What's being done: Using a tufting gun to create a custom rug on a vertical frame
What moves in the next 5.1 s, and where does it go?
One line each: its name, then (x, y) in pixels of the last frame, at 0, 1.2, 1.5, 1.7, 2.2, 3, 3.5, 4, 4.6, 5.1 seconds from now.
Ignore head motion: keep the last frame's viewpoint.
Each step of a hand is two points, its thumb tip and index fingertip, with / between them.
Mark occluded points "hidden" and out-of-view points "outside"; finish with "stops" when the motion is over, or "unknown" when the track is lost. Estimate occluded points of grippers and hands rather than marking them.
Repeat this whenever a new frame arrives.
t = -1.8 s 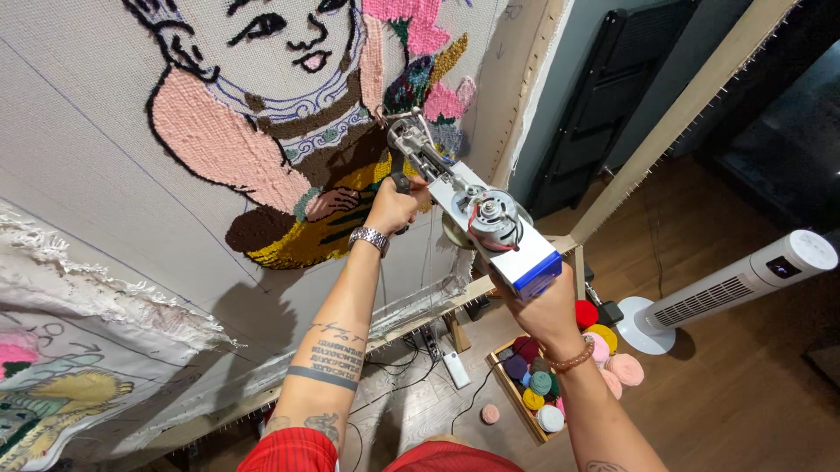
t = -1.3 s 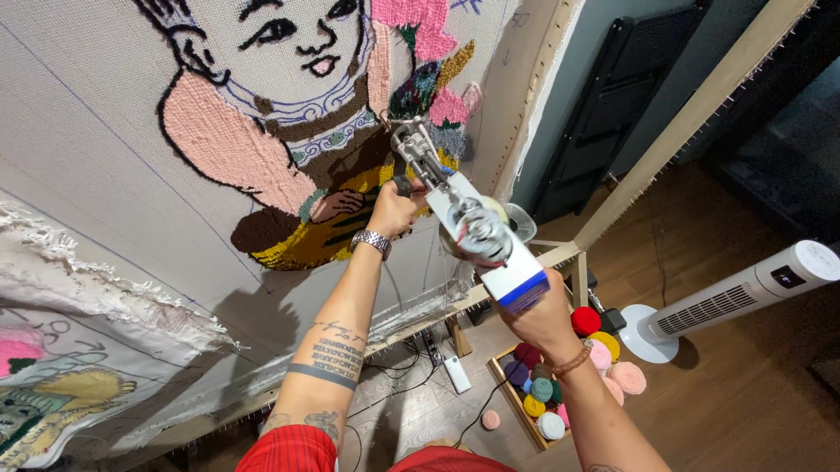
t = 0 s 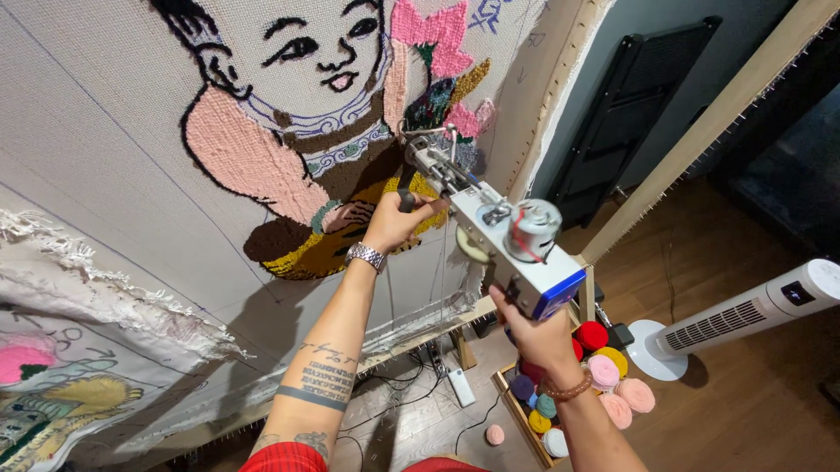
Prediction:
silver and blue tufting gun: (503, 241) (503, 243) (499, 245) (496, 232) (518, 246) (565, 262) (565, 258) (578, 269) (590, 276) (585, 274)
left hand: (441, 208)/(432, 208) (392, 193)/(376, 218) (391, 194)/(375, 216) (384, 186)/(365, 207) (423, 207)/(403, 227) (417, 158)/(405, 156) (431, 199)/(429, 180) (432, 156)/(431, 159) (500, 251)/(495, 230) (501, 259)/(505, 254)
right hand: (489, 293)/(495, 309) (496, 295)/(493, 304) (495, 307)/(493, 291) (493, 299)/(491, 281) (512, 308)/(513, 323) (556, 329)/(558, 355) (556, 325)/(558, 351) (575, 337)/(577, 341) (597, 352)/(603, 354) (593, 349)/(598, 349)

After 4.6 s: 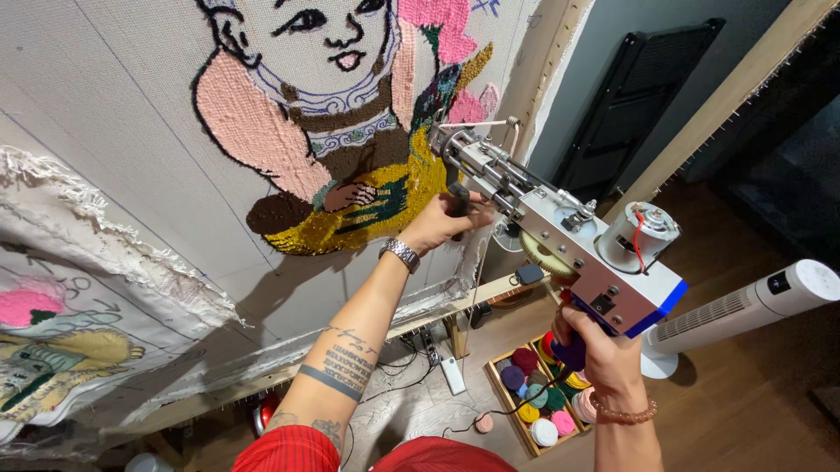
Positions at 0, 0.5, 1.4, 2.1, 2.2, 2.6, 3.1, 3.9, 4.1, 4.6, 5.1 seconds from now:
silver and blue tufting gun: (567, 240) (562, 238) (555, 215) (585, 212) (588, 212) (589, 223) (589, 225) (542, 216) (537, 212) (527, 205) (480, 213)
left hand: (486, 218)/(484, 201) (485, 224)/(491, 222) (483, 214)/(479, 217) (451, 172)/(435, 141) (432, 139)/(417, 126) (404, 104)/(403, 99) (406, 102)/(404, 100) (478, 204)/(471, 197) (474, 203)/(468, 200) (474, 209)/(471, 202) (441, 199)/(438, 189)
right hand: (567, 306)/(573, 307) (565, 305)/(570, 305) (556, 280)/(556, 269) (579, 281)/(586, 269) (583, 280)/(589, 263) (585, 296)/(594, 290) (585, 296)/(593, 298) (537, 279)/(538, 289) (530, 273)/(533, 284) (522, 270)/(526, 274) (475, 282)/(495, 254)

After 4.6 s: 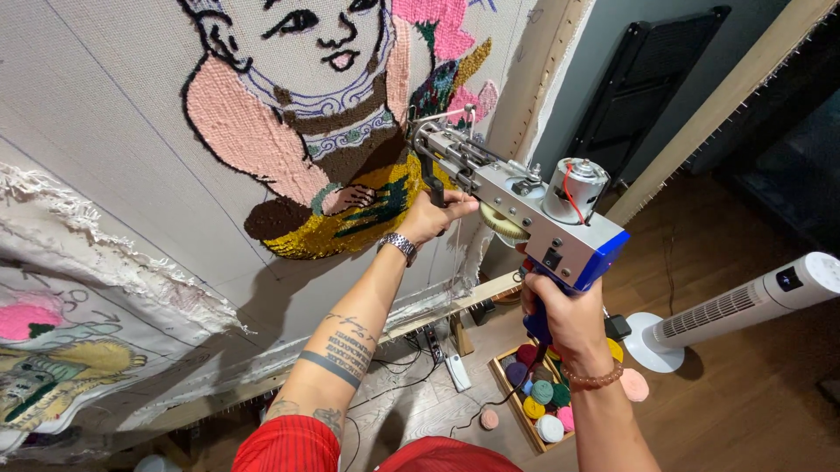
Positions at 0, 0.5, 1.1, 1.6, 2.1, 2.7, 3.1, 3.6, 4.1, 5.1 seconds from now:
silver and blue tufting gun: (529, 206) (481, 214) (483, 214) (473, 208) (474, 206) (481, 202) (535, 216) (573, 224) (587, 230) (526, 217)
left hand: (475, 209)/(472, 202) (441, 199)/(438, 189) (393, 168)/(373, 186) (380, 158)/(366, 176) (379, 150)/(361, 168) (380, 149)/(367, 165) (463, 200)/(464, 186) (477, 202)/(483, 186) (417, 108)/(418, 110) (473, 210)/(464, 206)
right hand: (524, 275)/(529, 279) (476, 288)/(497, 257) (462, 268)/(458, 284) (465, 272)/(469, 251) (461, 265)/(462, 249) (457, 268)/(473, 252) (515, 282)/(518, 310) (556, 296)/(556, 313) (571, 297)/(582, 293) (523, 288)/(523, 305)

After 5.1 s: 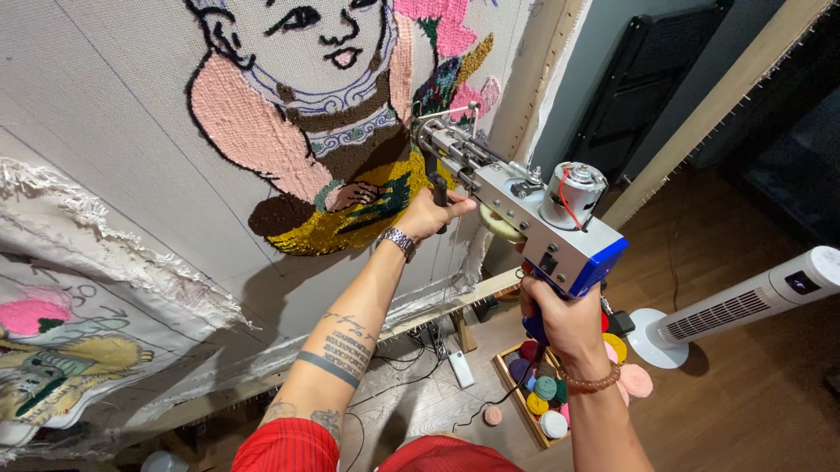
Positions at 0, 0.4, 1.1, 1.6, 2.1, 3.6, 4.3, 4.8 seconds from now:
silver and blue tufting gun: (528, 210) (516, 202) (489, 206) (488, 200) (483, 199) (556, 201) (582, 227) (582, 236)
left hand: (474, 204)/(465, 201) (468, 195)/(458, 189) (412, 166)/(404, 189) (408, 155)/(401, 180) (406, 151)/(399, 176) (482, 192)/(486, 178) (455, 189)/(444, 156) (414, 114)/(413, 111)
right hand: (524, 279)/(524, 296) (514, 268)/(512, 276) (478, 266)/(483, 249) (478, 260)/(476, 241) (478, 267)/(479, 247) (554, 282)/(557, 307) (575, 300)/(582, 296) (570, 307)/(581, 300)

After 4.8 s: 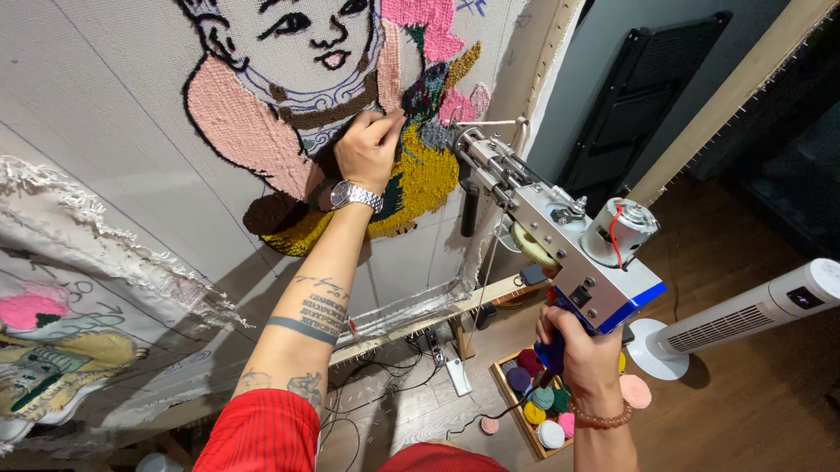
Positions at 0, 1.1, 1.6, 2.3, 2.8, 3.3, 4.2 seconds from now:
silver and blue tufting gun: (562, 239) (531, 227) (515, 213) (512, 211) (486, 203) (478, 204) (503, 204)
left hand: (402, 119)/(402, 116) (465, 209)/(457, 213) (463, 206)/(456, 203) (465, 204)/(458, 200) (437, 191)/(433, 185) (427, 179)/(420, 175) (435, 191)/(433, 173)
right hand: (549, 309)/(560, 302) (526, 299)/(531, 292) (508, 281)/(507, 277) (503, 276)/(503, 278) (480, 261)/(477, 274) (468, 262)/(460, 258) (487, 266)/(485, 271)

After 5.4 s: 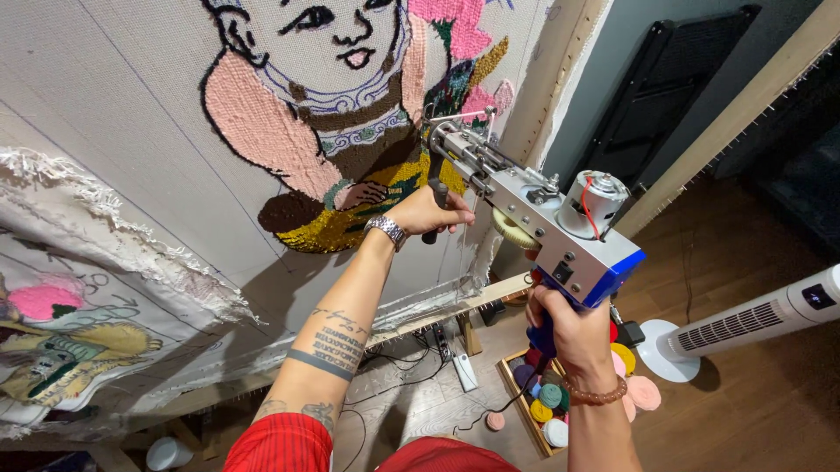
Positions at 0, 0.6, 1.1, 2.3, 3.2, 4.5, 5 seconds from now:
silver and blue tufting gun: (545, 218) (522, 201) (500, 209) (519, 206) (596, 225) (591, 229) (561, 224)
left hand: (470, 219)/(470, 218) (474, 204)/(473, 193) (449, 179)/(439, 172) (454, 177)/(450, 161) (506, 191)/(510, 197) (413, 125)/(412, 131) (484, 199)/(477, 194)
right hand: (536, 287)/(536, 289) (520, 272)/(515, 278) (495, 273)/(502, 250) (506, 269)/(502, 293) (583, 303)/(584, 327) (582, 302)/(587, 289) (552, 297)/(552, 292)

